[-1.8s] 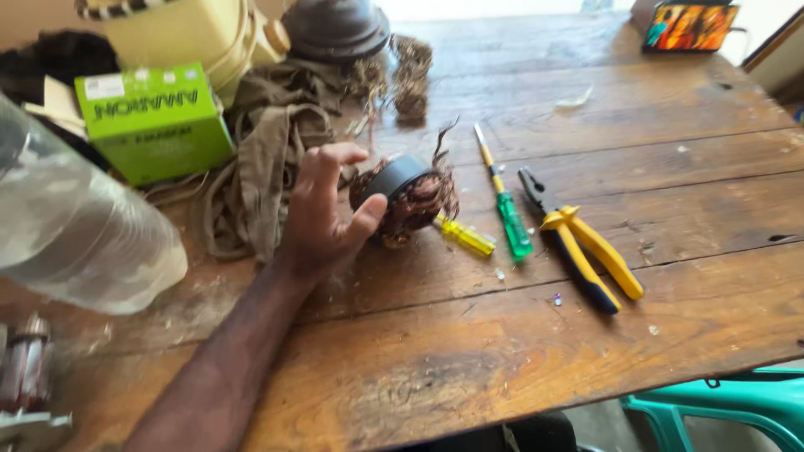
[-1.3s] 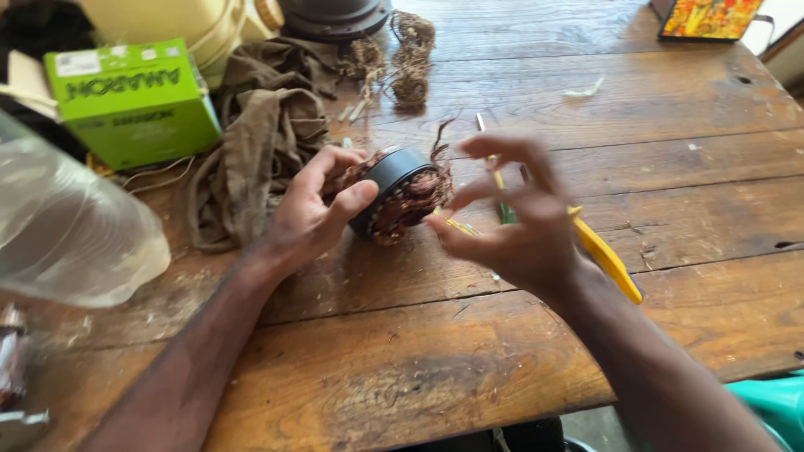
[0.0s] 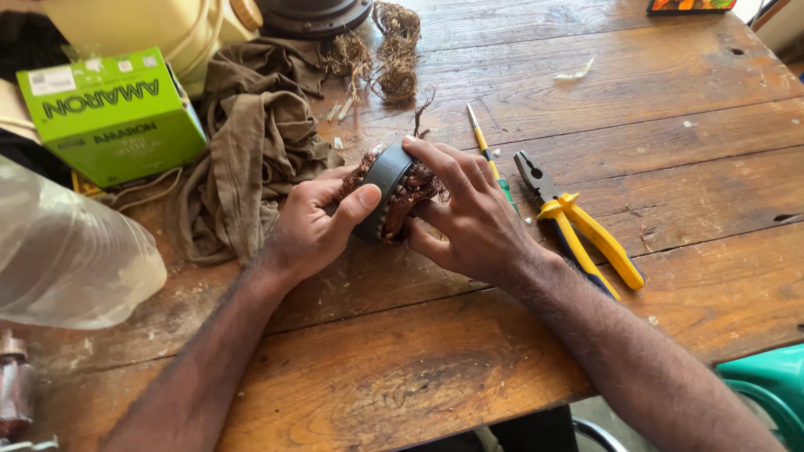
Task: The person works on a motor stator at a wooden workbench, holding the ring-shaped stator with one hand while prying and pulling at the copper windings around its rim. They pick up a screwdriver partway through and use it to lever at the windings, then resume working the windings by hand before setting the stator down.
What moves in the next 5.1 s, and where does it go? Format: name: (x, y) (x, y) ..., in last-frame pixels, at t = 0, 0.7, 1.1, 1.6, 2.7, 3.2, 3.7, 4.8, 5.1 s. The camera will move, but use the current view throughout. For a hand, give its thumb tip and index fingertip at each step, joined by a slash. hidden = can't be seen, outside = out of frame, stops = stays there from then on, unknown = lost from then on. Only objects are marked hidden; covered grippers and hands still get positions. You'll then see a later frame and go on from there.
left hand: (369, 194)/(382, 188) (361, 188)/(369, 168) (358, 190)/(364, 183) (364, 186)/(367, 183) (369, 198)/(378, 175) (341, 178)/(359, 180) (364, 209)/(365, 184) (371, 198)/(374, 170) (364, 195)/(364, 169)
right hand: (413, 229)/(413, 207) (409, 239)/(402, 218) (411, 244)/(403, 215) (410, 239)/(405, 207) (414, 233)/(415, 220) (417, 232)/(404, 223) (416, 240)/(400, 230) (426, 221)/(416, 198) (426, 221)/(419, 203)

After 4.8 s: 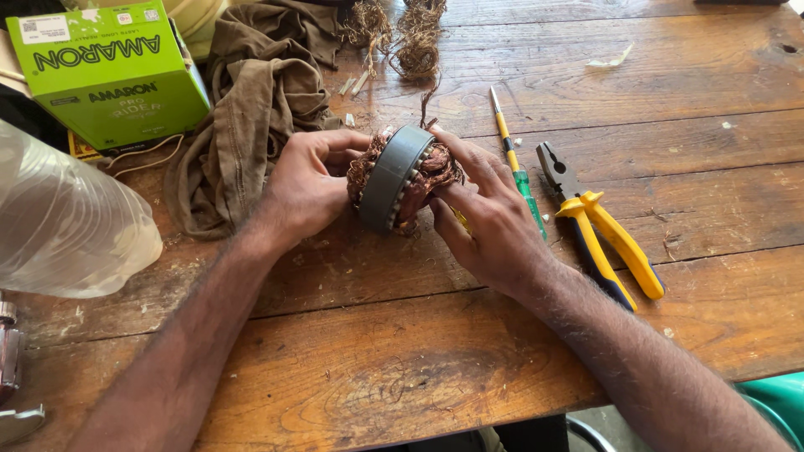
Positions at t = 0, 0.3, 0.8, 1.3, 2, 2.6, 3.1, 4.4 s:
left hand: (382, 179)/(387, 150) (374, 176)/(377, 148) (368, 175)/(366, 159) (372, 177)/(365, 164) (364, 166)/(361, 163) (361, 166)/(360, 161) (362, 167)/(359, 161) (368, 162)/(358, 144)

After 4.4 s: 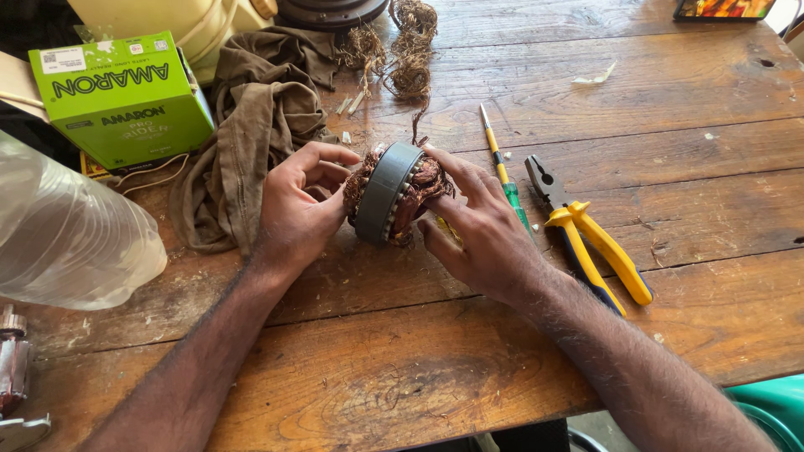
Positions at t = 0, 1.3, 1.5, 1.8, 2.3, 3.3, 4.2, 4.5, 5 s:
left hand: (363, 178)/(354, 160) (367, 181)/(357, 166) (364, 181)/(362, 169) (356, 168)/(359, 166) (350, 162)/(339, 152) (354, 167)/(355, 177) (364, 185)/(348, 164) (358, 190)/(366, 167) (355, 172)/(361, 164)
right hand: (425, 226)/(416, 189) (425, 226)/(417, 192) (424, 228)/(413, 203) (423, 228)/(416, 203) (422, 227)/(413, 202) (424, 231)/(414, 207) (423, 229)/(412, 200) stops

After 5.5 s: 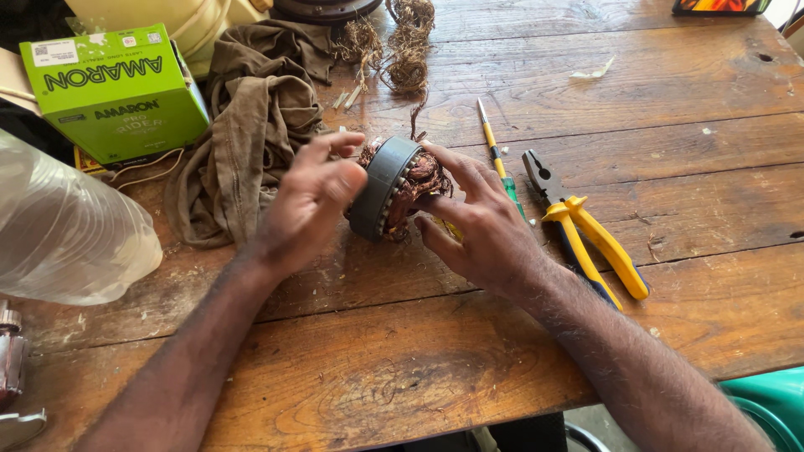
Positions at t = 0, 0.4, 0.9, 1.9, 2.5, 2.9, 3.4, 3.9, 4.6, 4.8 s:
left hand: (350, 176)/(367, 184) (358, 187)/(378, 183) (363, 189)/(380, 173) (388, 203)/(366, 143) (384, 206)/(362, 141) (386, 207)/(374, 165) (378, 206)/(375, 166) (378, 196)/(377, 161) (378, 190)/(379, 178) (366, 198)/(365, 180)
right hand: (421, 224)/(412, 198) (419, 224)/(407, 197) (420, 223)/(412, 195) (420, 224)/(410, 196) (418, 224)/(408, 198) (419, 224)/(410, 192) (424, 221)/(410, 196) (416, 222)/(412, 195) (410, 225)/(405, 216) (410, 224)/(408, 208)

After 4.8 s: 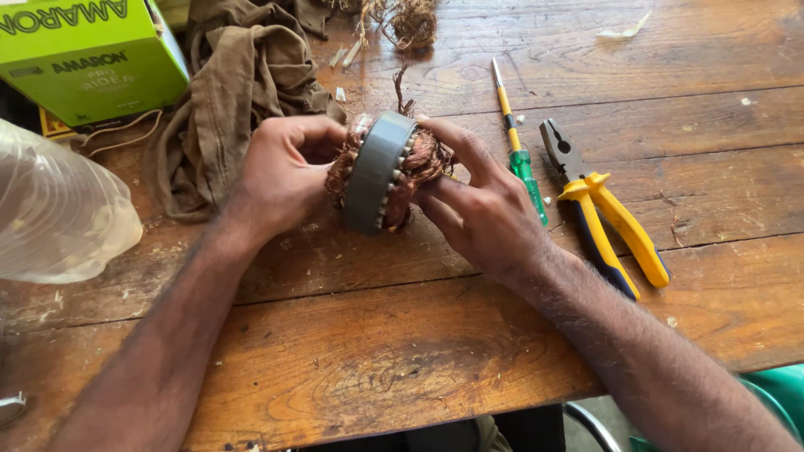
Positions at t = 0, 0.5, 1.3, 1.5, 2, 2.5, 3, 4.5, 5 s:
left hand: (366, 168)/(365, 148) (375, 165)/(378, 144) (345, 119)/(345, 98) (397, 171)/(378, 106) (407, 177)/(386, 102) (406, 175)/(387, 103) (382, 173)/(381, 107) (323, 111)/(362, 122) (350, 166)/(356, 141)
right hand: (414, 198)/(412, 180) (416, 203)/(413, 185) (422, 204)/(412, 183) (426, 200)/(421, 178) (427, 198)/(426, 177) (429, 196)/(425, 176) (433, 197)/(454, 193) (418, 210)/(401, 191) (419, 206)/(403, 188)

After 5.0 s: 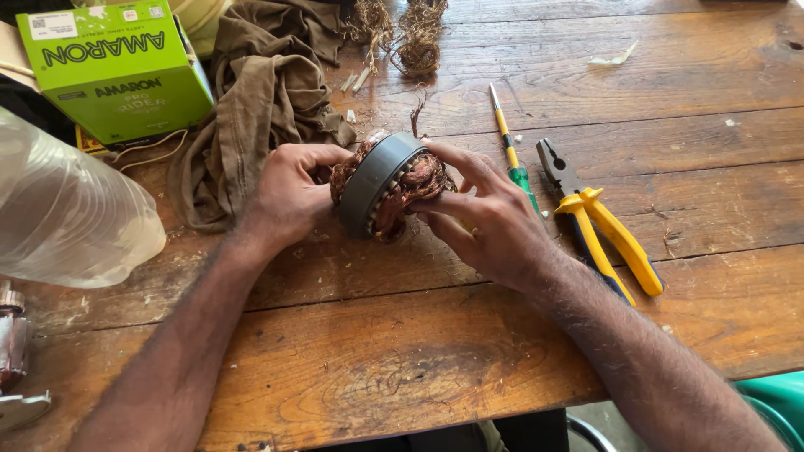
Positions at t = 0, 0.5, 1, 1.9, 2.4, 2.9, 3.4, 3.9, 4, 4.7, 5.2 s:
left hand: (360, 182)/(366, 159) (366, 183)/(368, 170) (348, 165)/(359, 152) (351, 160)/(356, 148) (353, 161)/(357, 145) (356, 163)/(360, 150) (363, 170)/(364, 157) (363, 172)/(364, 158) (364, 169)/(364, 159) (368, 165)/(355, 173) (365, 168)/(358, 164)

